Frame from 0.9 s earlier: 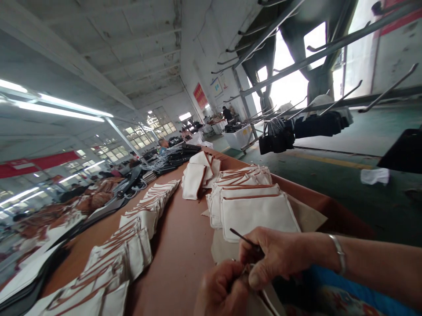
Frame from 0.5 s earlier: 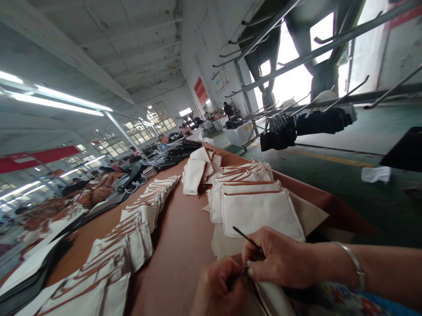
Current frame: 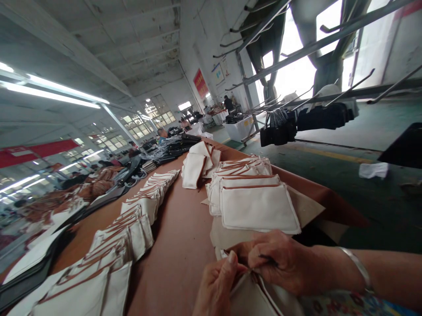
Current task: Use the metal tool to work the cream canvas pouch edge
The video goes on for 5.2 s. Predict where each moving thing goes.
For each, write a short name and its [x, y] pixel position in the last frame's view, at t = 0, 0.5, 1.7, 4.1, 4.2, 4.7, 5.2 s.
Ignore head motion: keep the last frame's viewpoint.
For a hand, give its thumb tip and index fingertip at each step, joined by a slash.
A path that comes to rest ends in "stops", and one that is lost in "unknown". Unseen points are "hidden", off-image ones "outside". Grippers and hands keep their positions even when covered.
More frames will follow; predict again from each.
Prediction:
cream canvas pouch with brown trim: [257, 291] [270, 298] [274, 296] outside [240, 311] [286, 313] [285, 304]
thin dark metal tool: [265, 257] [276, 268] [268, 258] [256, 238] [260, 226] [268, 255] [271, 247]
left hand: [239, 259]/[244, 284] [256, 276]/[251, 290] unknown
right hand: [261, 274]/[263, 281] [275, 280]/[269, 279] [279, 295]/[277, 286] [258, 285]/[261, 276] [260, 267]/[264, 258] [285, 305]/[269, 289] [271, 285]/[277, 281]

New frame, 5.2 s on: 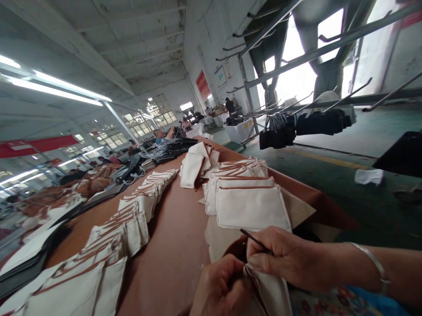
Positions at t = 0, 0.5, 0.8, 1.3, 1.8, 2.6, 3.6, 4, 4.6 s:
cream canvas pouch with brown trim: [265, 291] [268, 293] [264, 289] [269, 290] [273, 298] [270, 295] [269, 287] [265, 292] [268, 299]
thin dark metal tool: [256, 241] [251, 237] [255, 233] [256, 230] [256, 240] [269, 249] [268, 244] [271, 271] [265, 267]
left hand: [245, 280]/[249, 289] [256, 280]/[246, 287] [250, 267]/[244, 272] [236, 267]/[246, 273] [244, 270]/[247, 279] [254, 274]/[250, 281] unknown
right hand: [254, 274]/[260, 272] [259, 273]/[253, 270] [259, 265]/[256, 262] [256, 266]/[253, 263] [266, 279]/[262, 274] [261, 270]/[259, 276] [260, 261]/[273, 272] [271, 282]/[272, 288] [265, 285]/[266, 290]

